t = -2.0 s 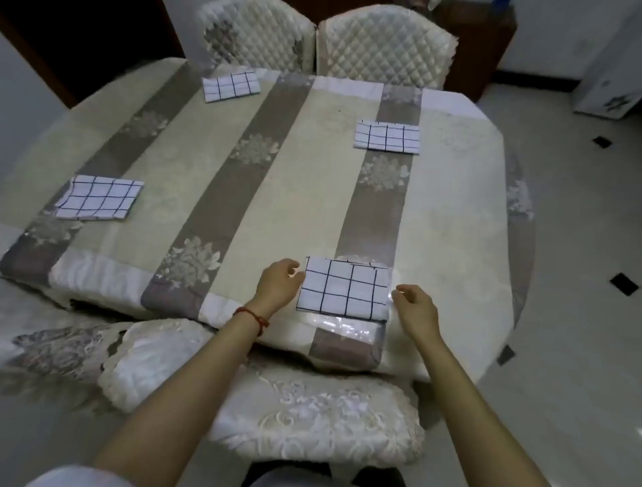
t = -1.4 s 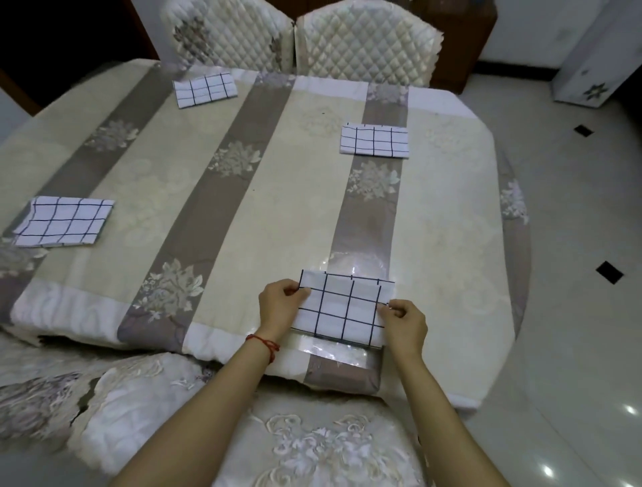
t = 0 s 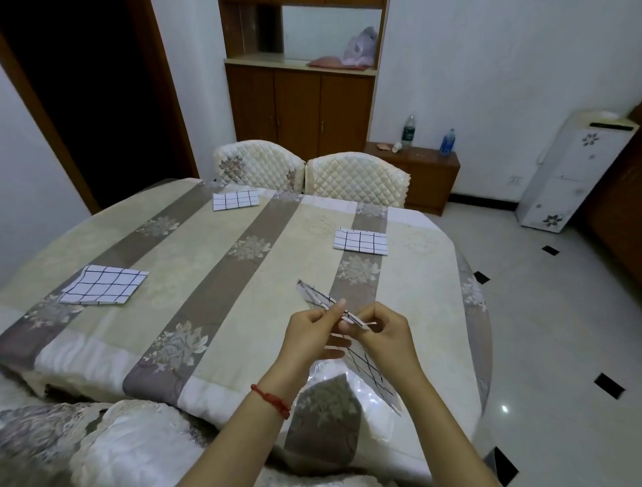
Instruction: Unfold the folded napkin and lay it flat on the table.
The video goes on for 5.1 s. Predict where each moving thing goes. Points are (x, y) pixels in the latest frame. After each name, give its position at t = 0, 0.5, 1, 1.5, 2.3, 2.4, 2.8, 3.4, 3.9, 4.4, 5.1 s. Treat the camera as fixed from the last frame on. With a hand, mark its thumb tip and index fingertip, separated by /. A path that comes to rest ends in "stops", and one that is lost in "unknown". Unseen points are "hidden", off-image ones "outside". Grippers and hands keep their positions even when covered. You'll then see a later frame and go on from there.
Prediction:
white checked napkin: (353, 336) (347, 341) (338, 341) (319, 306) (349, 350) (348, 345) (341, 295) (328, 216) (324, 292) (321, 325) (323, 330)
left hand: (345, 300)/(351, 320) (296, 295)/(297, 308) (351, 287)/(349, 266) (290, 230)/(288, 238) (337, 275)/(342, 290) (332, 271)/(339, 282) (300, 245)/(304, 249) (239, 179)/(241, 182) (229, 303)/(236, 298) (234, 350)/(239, 349) (248, 321)/(232, 318)
right hand: (338, 319)/(350, 327) (378, 297)/(389, 317) (346, 274)/(348, 278) (388, 292)/(399, 305) (338, 286)/(356, 297) (342, 278)/(347, 289) (361, 246)/(368, 258) (430, 182)/(429, 182) (415, 343)/(407, 328) (389, 406)/(393, 399) (360, 348)/(370, 327)

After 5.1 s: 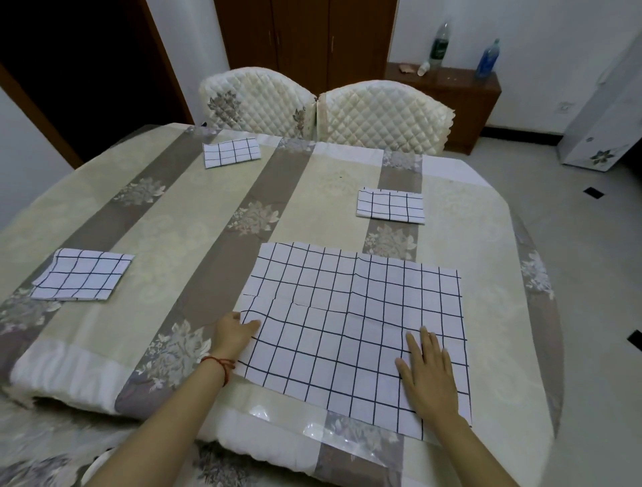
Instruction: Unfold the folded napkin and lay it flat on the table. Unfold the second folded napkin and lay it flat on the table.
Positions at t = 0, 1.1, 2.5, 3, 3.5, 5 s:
left hand: (258, 322)/(239, 315) (254, 284)/(255, 286) (315, 295)/(311, 271) (328, 344)/(321, 313) (325, 345)/(316, 311) (625, 393)/(627, 402)
right hand: (399, 356)/(410, 327) (404, 361)/(415, 335) (371, 334)/(382, 308) (375, 335)/(384, 309) (417, 369)/(429, 342) outside

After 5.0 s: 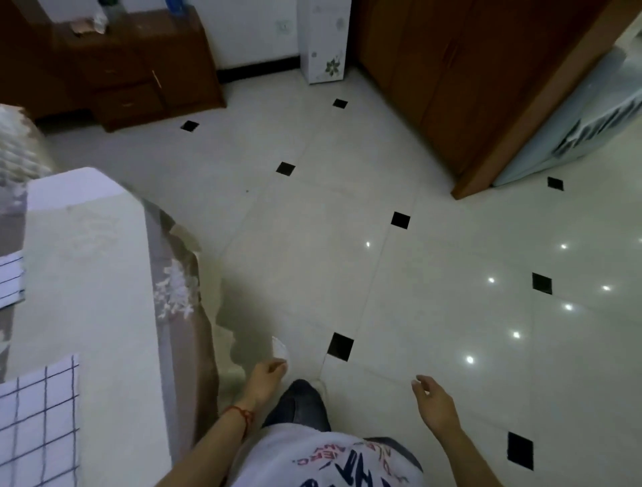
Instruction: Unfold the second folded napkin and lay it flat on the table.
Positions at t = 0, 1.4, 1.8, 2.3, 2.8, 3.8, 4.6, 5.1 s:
white checked napkin: (10, 279) (10, 279) (10, 279) (10, 279) (10, 279) outside outside outside
left hand: (284, 366)/(291, 370) (189, 178)/(194, 175) (137, 153)/(140, 153) (60, 209)/(53, 216) outside outside outside outside
right hand: (414, 381)/(416, 377) (250, 145)/(251, 151) (172, 120)/(172, 128) (42, 155)/(33, 166) (10, 212)/(9, 223) outside outside outside

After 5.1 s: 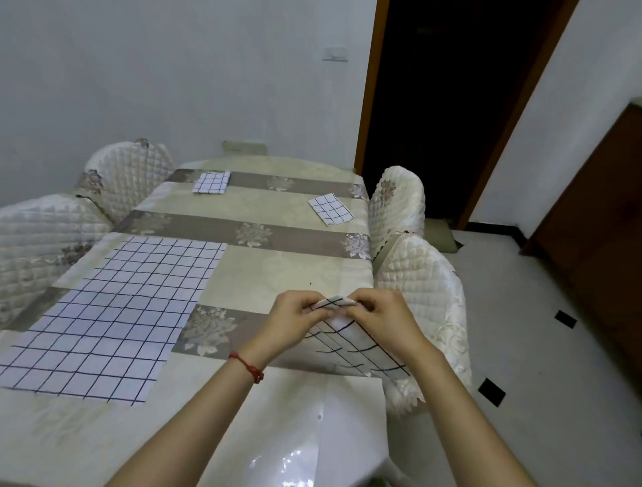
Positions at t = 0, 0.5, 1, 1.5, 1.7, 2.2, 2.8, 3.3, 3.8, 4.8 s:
white checked napkin: (346, 339) (340, 334) (333, 338) (343, 358) (335, 331) (329, 333) (327, 374) (327, 375) (329, 369) (287, 300)
left hand: (335, 311)/(328, 319) (316, 284)/(303, 272) (312, 306)/(311, 316) (351, 299)/(349, 305) (320, 264)/(311, 281) (317, 284)/(294, 268) (338, 287)/(342, 298) (329, 285)/(333, 296) (326, 284)/(330, 282) (197, 243)/(200, 246)
right hand: (341, 307)/(342, 313) (366, 308)/(372, 321) (350, 321)/(365, 328) (352, 302)/(352, 303) (376, 323)/(386, 335) (365, 293)/(366, 307) (331, 300)/(344, 310) (326, 300)/(336, 308) (332, 285)/(331, 290) (341, 229)/(348, 241)

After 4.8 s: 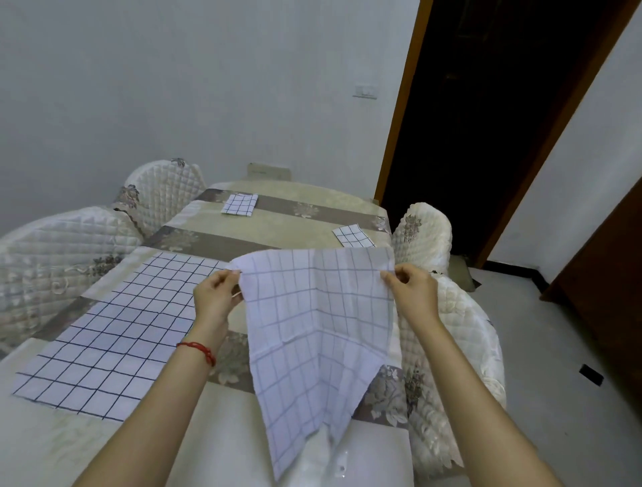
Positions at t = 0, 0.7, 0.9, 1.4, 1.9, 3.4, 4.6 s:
white checked napkin: (317, 336) (323, 296) (327, 302) (326, 324) (314, 284) (300, 341) (302, 345)
left hand: (238, 272)/(242, 276) (201, 300)/(208, 300) (205, 340)/(216, 339) (191, 331)/(200, 328) (212, 301)/(226, 294) (297, 431)/(306, 428) (286, 341)/(271, 335)
right hand: (383, 271)/(388, 283) (401, 231)/(412, 241) (398, 234)/(404, 241) (374, 222)/(378, 225) (341, 195)/(346, 198) (347, 288)/(342, 285) (291, 326)/(276, 319)

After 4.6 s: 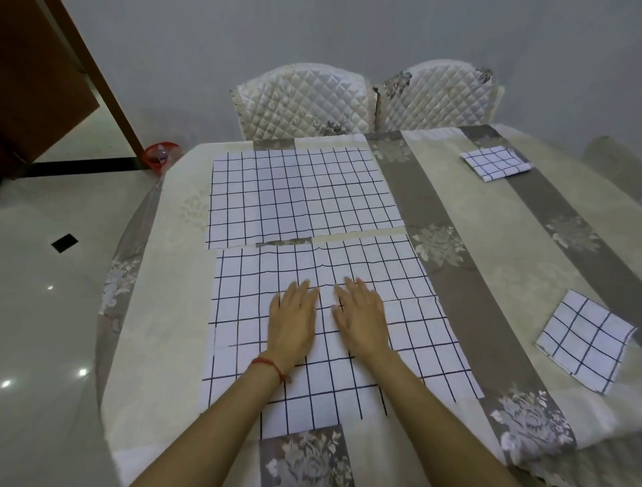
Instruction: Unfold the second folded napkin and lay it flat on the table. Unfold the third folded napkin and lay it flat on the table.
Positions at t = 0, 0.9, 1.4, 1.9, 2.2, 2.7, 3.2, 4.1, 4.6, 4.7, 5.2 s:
white checked napkin: (586, 339) (586, 339) (586, 339) (586, 339) (586, 339) (579, 341) outside outside outside outside outside
left hand: (310, 305)/(313, 285) (270, 295)/(255, 271) (312, 326)/(299, 296) (358, 324)/(346, 300) (493, 340)/(476, 321) (556, 346)/(540, 332) outside outside outside outside outside
right hand: (335, 302)/(337, 282) (392, 297)/(401, 276) (370, 322)/(377, 296) (484, 327)/(485, 315) (620, 328)/(613, 315) (610, 322)/(608, 319) outside outside outside outside outside

